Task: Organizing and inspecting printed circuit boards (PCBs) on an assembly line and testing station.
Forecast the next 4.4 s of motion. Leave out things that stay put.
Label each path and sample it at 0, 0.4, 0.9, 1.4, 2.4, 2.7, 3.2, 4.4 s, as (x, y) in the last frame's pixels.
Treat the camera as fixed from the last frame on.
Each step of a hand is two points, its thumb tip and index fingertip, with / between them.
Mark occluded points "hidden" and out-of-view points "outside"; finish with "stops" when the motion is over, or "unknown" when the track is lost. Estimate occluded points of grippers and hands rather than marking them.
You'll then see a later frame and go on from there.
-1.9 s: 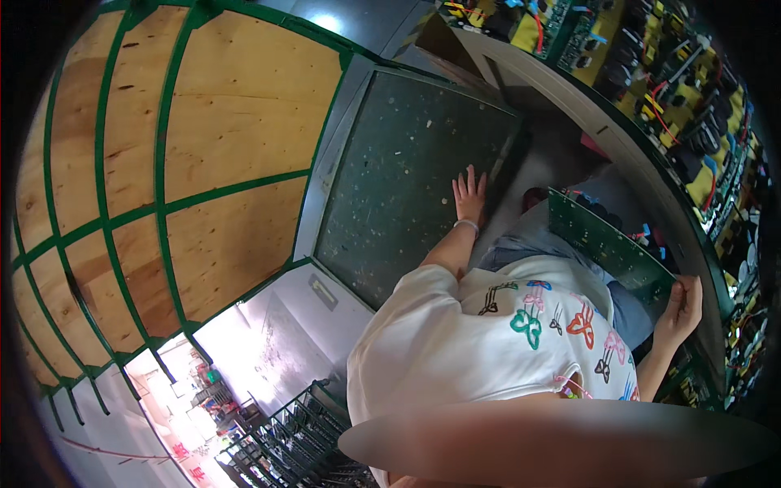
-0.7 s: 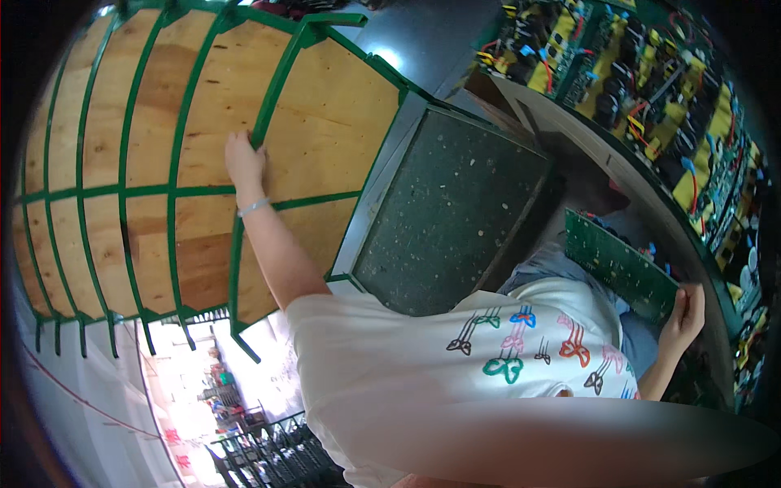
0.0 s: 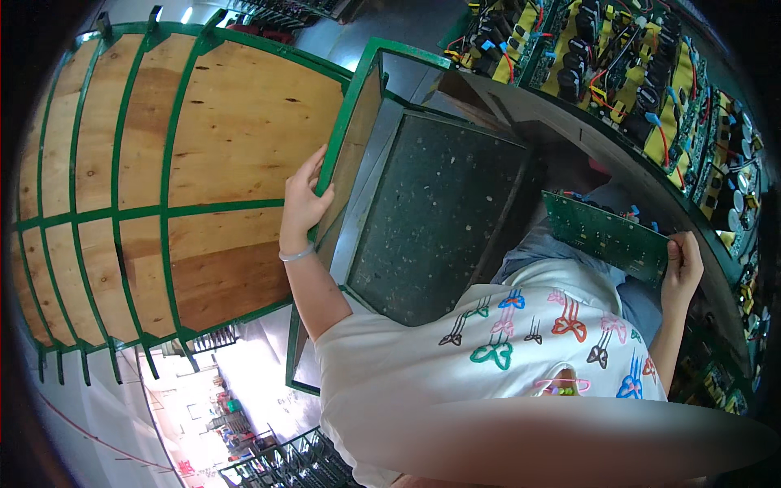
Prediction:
green-framed plywood tray: (336, 207) (336, 212) (313, 221) (299, 209) (303, 202) (317, 205) (380, 218) (423, 225)
green and yellow circuit board: (607, 235) (591, 223) (515, 209) (472, 148) (480, 141) (530, 190) (555, 182) (569, 221)
left hand: (331, 185)/(322, 144) (323, 186)/(320, 146) (304, 177)/(297, 141) (297, 176)/(290, 142) (304, 180)/(298, 145) (336, 190)/(333, 153) (426, 214)/(429, 177) (187, 155)/(154, 163)
right hand: (674, 238)/(676, 246) (651, 221)/(656, 220) (531, 171)/(529, 162) (486, 108)/(482, 104) (508, 120)/(497, 106) (552, 146)/(538, 128) (595, 176)/(587, 163) (626, 214)/(619, 201)

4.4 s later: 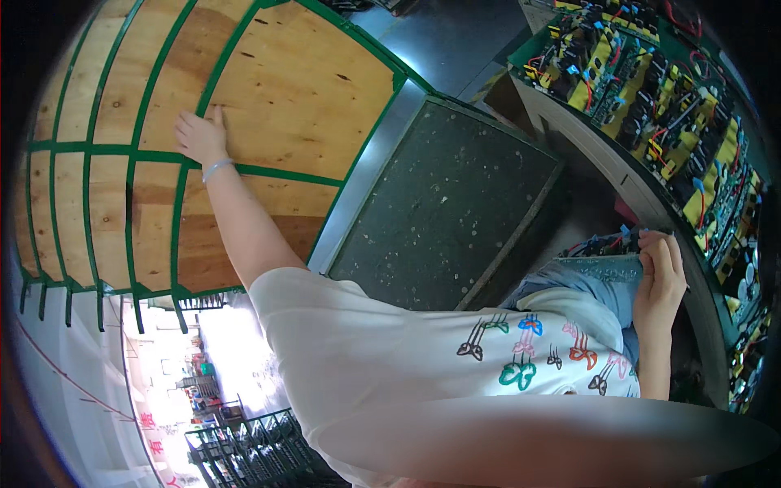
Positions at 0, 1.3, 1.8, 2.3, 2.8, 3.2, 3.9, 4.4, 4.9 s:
green-framed plywood tray: (269, 173) (363, 209) (381, 215) (398, 230) (408, 230) (420, 224) (431, 211) stops
green and yellow circuit board: (602, 260) (614, 261) (609, 263) (614, 265) (620, 270) (630, 264) (609, 249) (531, 193) (428, 145)
left hand: (225, 107)/(188, 107) (387, 196)/(367, 190) (413, 216)/(396, 205) (432, 245)/(431, 221) (460, 253)/(458, 232) (473, 261)/(472, 240) (477, 243)/(475, 227) (470, 210)/(503, 196) (431, 163)/(417, 138)
right hand: (653, 264)/(650, 251) (651, 253)/(651, 244) (655, 253)/(653, 240) (656, 242)/(654, 234) (657, 248)/(656, 239) (662, 244)/(660, 234) (638, 209)/(638, 205) (527, 270)/(522, 259) (593, 266)/(590, 258)

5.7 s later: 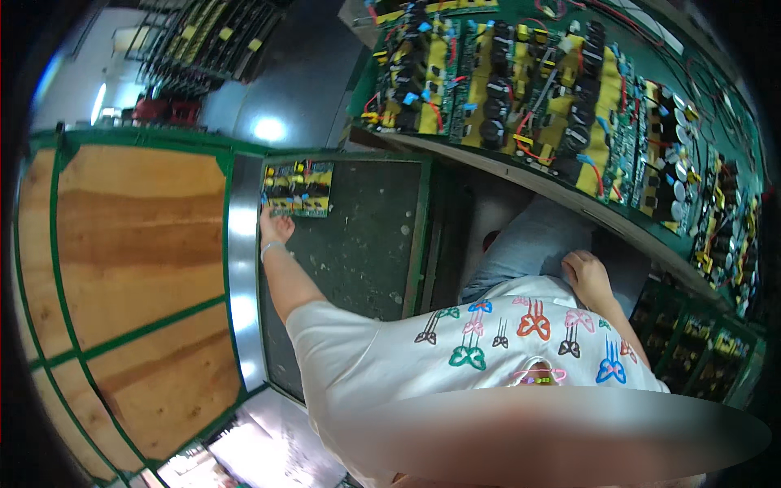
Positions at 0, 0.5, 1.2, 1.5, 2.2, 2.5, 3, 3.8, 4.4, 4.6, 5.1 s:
green and yellow circuit board: (409, 76) (409, 76) (413, 74) (410, 81) (302, 286) (304, 267) (298, 249) (295, 249) (288, 247) stops
green and yellow circuit board: (571, 104) (571, 104) (572, 94) (574, 84) (379, 219) (388, 209) (381, 198) (367, 199) (388, 203) stops
green and yellow circuit board: (486, 88) (486, 88) (486, 88) (486, 88) (486, 88) (486, 88) (486, 88) (486, 88) (486, 88) (486, 88) (506, 90)
left hand: (274, 205)/(285, 207) (376, 131)/(372, 101) (407, 110)/(427, 76) (399, 113)/(413, 81) (323, 292)/(301, 282) (321, 269)/(301, 264) (313, 249)/(296, 240) (311, 252)/(294, 243) (384, 179)/(373, 141) (466, 159)/(471, 97) (486, 146)/(500, 80)
right hand: (568, 267)/(570, 265) (580, 186)/(589, 156) (564, 145)/(571, 96) (584, 139)/(595, 90) (419, 243)/(385, 232) (421, 225)/(389, 218) (415, 197)/(385, 198) (405, 196)/(375, 196) (534, 165)/(520, 130) (605, 167)/(601, 98) (595, 168)/(594, 102)

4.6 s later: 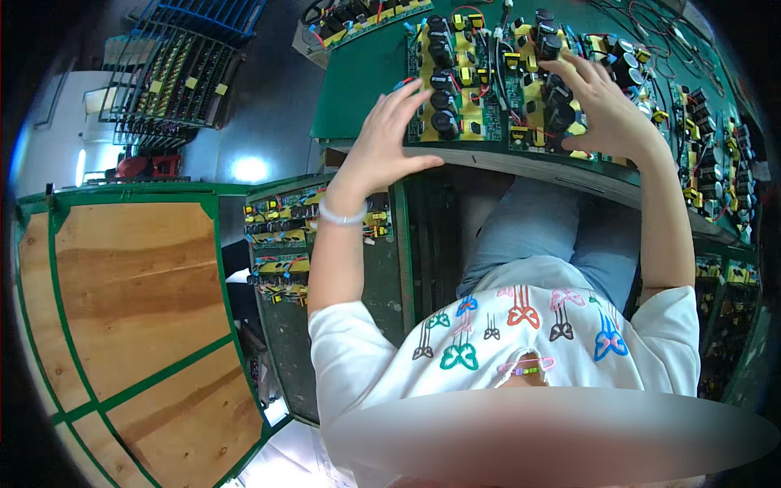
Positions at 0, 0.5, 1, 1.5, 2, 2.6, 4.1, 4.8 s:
green and yellow circuit board: (454, 83) (457, 77) (385, 116) (284, 321) (297, 334) (300, 328) (293, 315) (293, 315)
green and yellow circuit board: (547, 88) (554, 87) (556, 97) (375, 246) (352, 278) (353, 280) hidden (357, 274)
green and yellow circuit board: (370, 17) (370, 17) (370, 17) (370, 17) (370, 17) (370, 17) (370, 13) (307, 103)
left hand: (433, 152)/(425, 92) (450, 136)/(450, 70) (406, 192)/(379, 123) (332, 331)/(285, 328) (327, 341)/(293, 338) (332, 337)/(297, 333) outside (309, 100)/(266, 98)
right hand: (570, 129)/(550, 62) (561, 132)/(545, 68) (573, 117)/(551, 60) (426, 253)/(363, 238) (388, 279)/(344, 284) (395, 270)/(353, 280) (508, 227)/(503, 220) (549, 210)/(542, 200)

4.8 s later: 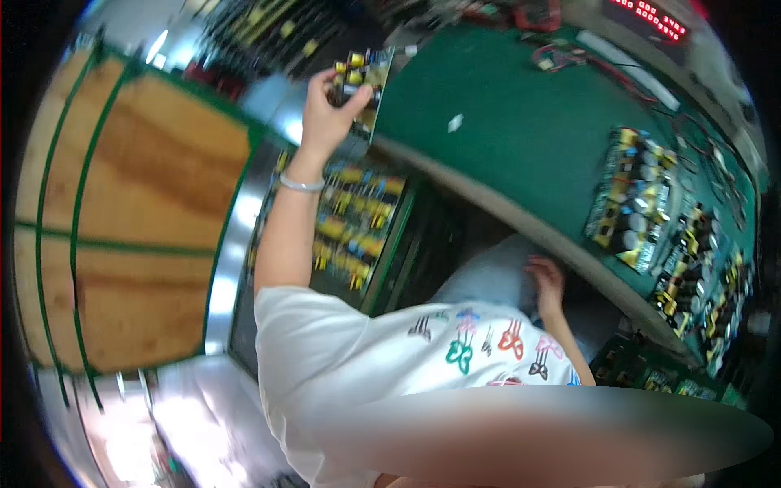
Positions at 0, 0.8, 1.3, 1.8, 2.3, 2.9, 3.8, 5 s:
green and yellow circuit board: (360, 91) (238, 325) (255, 329) (267, 328) hidden hidden hidden hidden
green and yellow circuit board: (635, 198) (635, 198) (635, 198) (635, 198) (635, 198) (641, 196) (544, 158) (547, 161)
left hand: (365, 91)/(336, 75) (265, 326)/(243, 318) (277, 339)/(260, 329) (261, 256)/(252, 241) (567, 212)/(595, 179) (620, 247)/(644, 195) (558, 211)/(553, 165) (370, 442)/(399, 459)
right hand: (534, 275)/(532, 265) (650, 251)/(646, 236) unknown

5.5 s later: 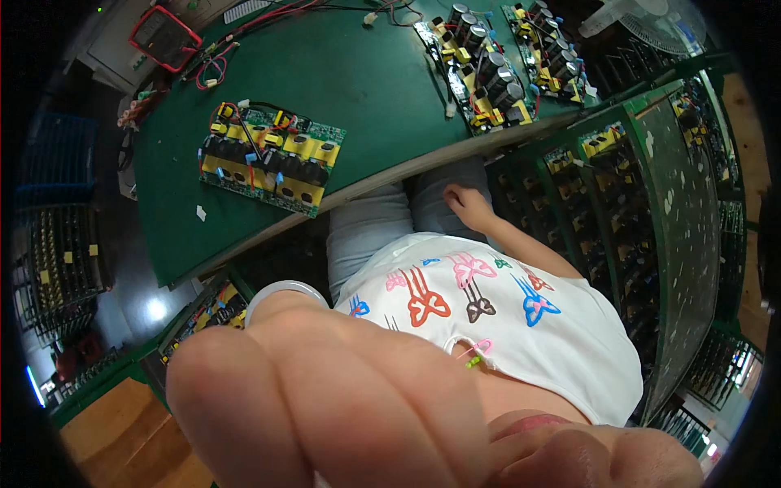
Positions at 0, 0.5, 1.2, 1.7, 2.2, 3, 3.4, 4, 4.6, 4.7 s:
green and yellow circuit board: (476, 71) (476, 71) (481, 71) (423, 94) (403, 99) (398, 110) stops
green and yellow circuit board: (547, 51) (547, 51) (547, 51) (547, 51) (547, 51) (547, 51) (547, 51) (551, 65) (532, 76) (524, 76)
left hand: outside (250, 171)/(258, 149) (239, 166)/(248, 143) (254, 183)/(247, 159) (256, 181)/(247, 160) (252, 180)/(244, 161) (253, 181)/(245, 157) (316, 173)/(302, 153) (317, 176)/(306, 160) (317, 176)/(306, 161)
right hand: (450, 194)/(448, 192) (528, 85)/(521, 69) (495, 68)/(494, 58) (422, 70)/(437, 66) (393, 72)/(406, 72) (376, 87)/(389, 87) (406, 80)/(414, 76) (565, 65)/(572, 54) (543, 62)/(556, 66) (535, 61)/(548, 68)

